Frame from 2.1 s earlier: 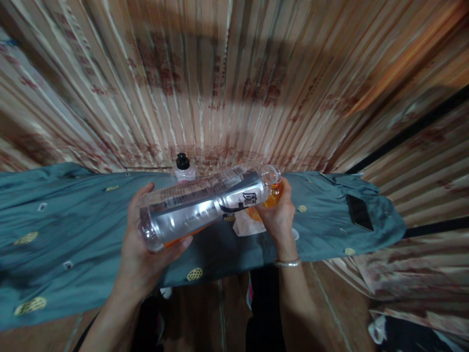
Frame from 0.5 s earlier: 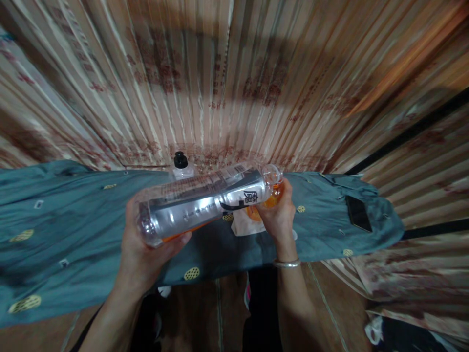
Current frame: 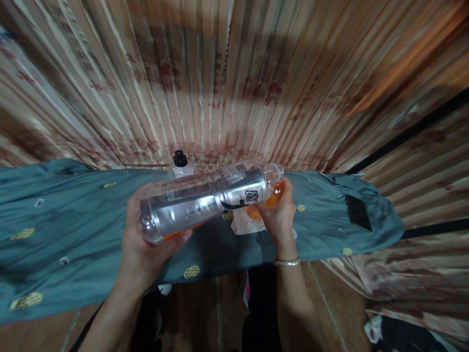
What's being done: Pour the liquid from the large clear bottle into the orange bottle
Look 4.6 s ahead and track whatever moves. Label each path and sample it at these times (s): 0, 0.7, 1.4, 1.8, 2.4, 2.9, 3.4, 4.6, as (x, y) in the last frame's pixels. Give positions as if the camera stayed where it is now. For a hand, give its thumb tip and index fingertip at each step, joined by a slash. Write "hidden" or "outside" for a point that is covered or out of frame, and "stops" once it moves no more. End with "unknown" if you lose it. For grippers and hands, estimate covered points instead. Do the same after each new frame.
left hand: (192, 227)/(159, 190) (196, 226)/(165, 190) (196, 227)/(170, 194) (197, 227)/(171, 197) (197, 227)/(170, 197) (197, 229)/(164, 192) stops

